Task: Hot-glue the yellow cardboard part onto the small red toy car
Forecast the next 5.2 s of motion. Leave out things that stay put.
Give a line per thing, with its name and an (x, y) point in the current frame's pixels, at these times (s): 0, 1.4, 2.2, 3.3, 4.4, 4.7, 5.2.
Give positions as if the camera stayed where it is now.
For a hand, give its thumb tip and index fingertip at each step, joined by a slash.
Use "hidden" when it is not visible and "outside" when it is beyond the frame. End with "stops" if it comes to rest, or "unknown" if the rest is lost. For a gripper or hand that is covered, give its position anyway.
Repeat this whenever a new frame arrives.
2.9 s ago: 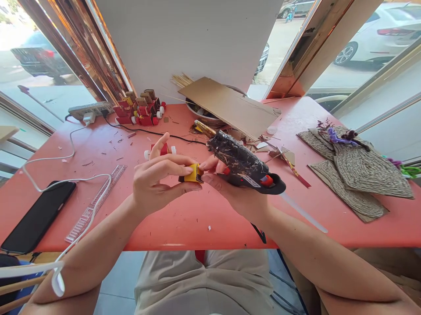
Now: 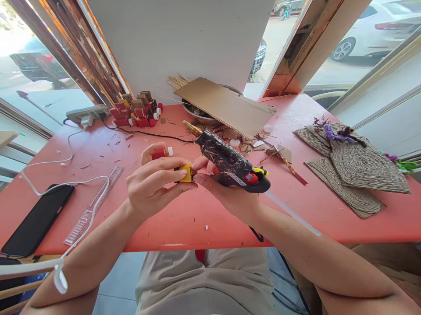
black hot glue gun: (227, 161) (228, 160) (228, 160) (227, 159) (227, 159) (226, 159) (236, 152)
right hand: (186, 176)/(208, 177) (187, 178)/(206, 175) (193, 175)/(208, 178) (185, 177)/(207, 176) (184, 179)/(208, 178) (186, 179)/(207, 178) (195, 169)/(212, 176)

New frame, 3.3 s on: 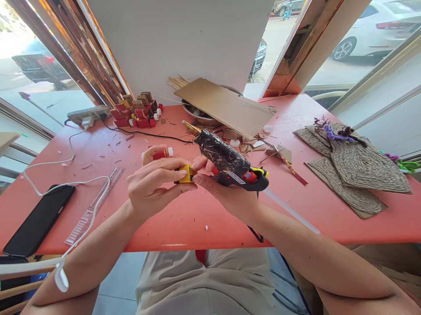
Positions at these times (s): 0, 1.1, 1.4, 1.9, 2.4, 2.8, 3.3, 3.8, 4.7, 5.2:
black hot glue gun: (226, 159) (226, 159) (225, 160) (236, 153) (223, 144) (218, 146) (218, 151) (213, 151) (213, 152) (246, 130)
yellow and black cardboard part: (185, 173) (184, 174) (185, 174) (187, 172) (191, 175) (190, 174) (184, 167) (183, 163) (189, 163) (183, 154)
left hand: (195, 183)/(184, 184) (195, 183)/(184, 182) (195, 182)/(185, 182) (194, 182)/(183, 178) (199, 182)/(187, 181) (198, 179)/(188, 183) (194, 168)/(185, 167) (189, 162)/(184, 159) (194, 167)/(182, 157) (185, 159)/(171, 155)
right hand: (185, 177)/(206, 176) (184, 179)/(207, 178) (186, 179)/(207, 178) (195, 169)/(212, 177) (197, 165)/(208, 157) (188, 176)/(204, 162) (183, 171)/(202, 164) (181, 171)/(200, 164) (192, 163)/(198, 160) (239, 140)/(228, 157)

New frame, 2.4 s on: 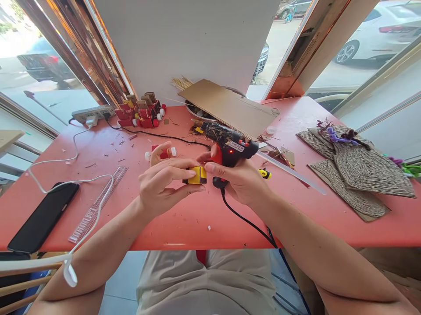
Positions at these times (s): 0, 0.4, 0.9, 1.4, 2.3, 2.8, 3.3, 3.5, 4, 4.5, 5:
black hot glue gun: (229, 144) (223, 146) (222, 151) (217, 151) (217, 153) (252, 131) (235, 154) stops
yellow and black cardboard part: (195, 175) (195, 174) (188, 167) (187, 163) (194, 163) (187, 154) (184, 153) stops
left hand: (203, 182)/(191, 181) (202, 179)/(192, 183) (198, 168)/(189, 167) (192, 162)/(188, 159) (197, 167)/(187, 157) (189, 159)/(176, 155) (185, 157)/(177, 155) (183, 155)/(178, 155) stops
right hand: (204, 165)/(213, 158) (194, 176)/(208, 162) (188, 171)/(206, 165) (186, 171)/(204, 164) (198, 163)/(202, 161) (247, 141)/(233, 157) (212, 169)/(228, 174) (209, 169)/(225, 173) (208, 169)/(221, 171) (209, 169)/(224, 173) (210, 163)/(226, 172)

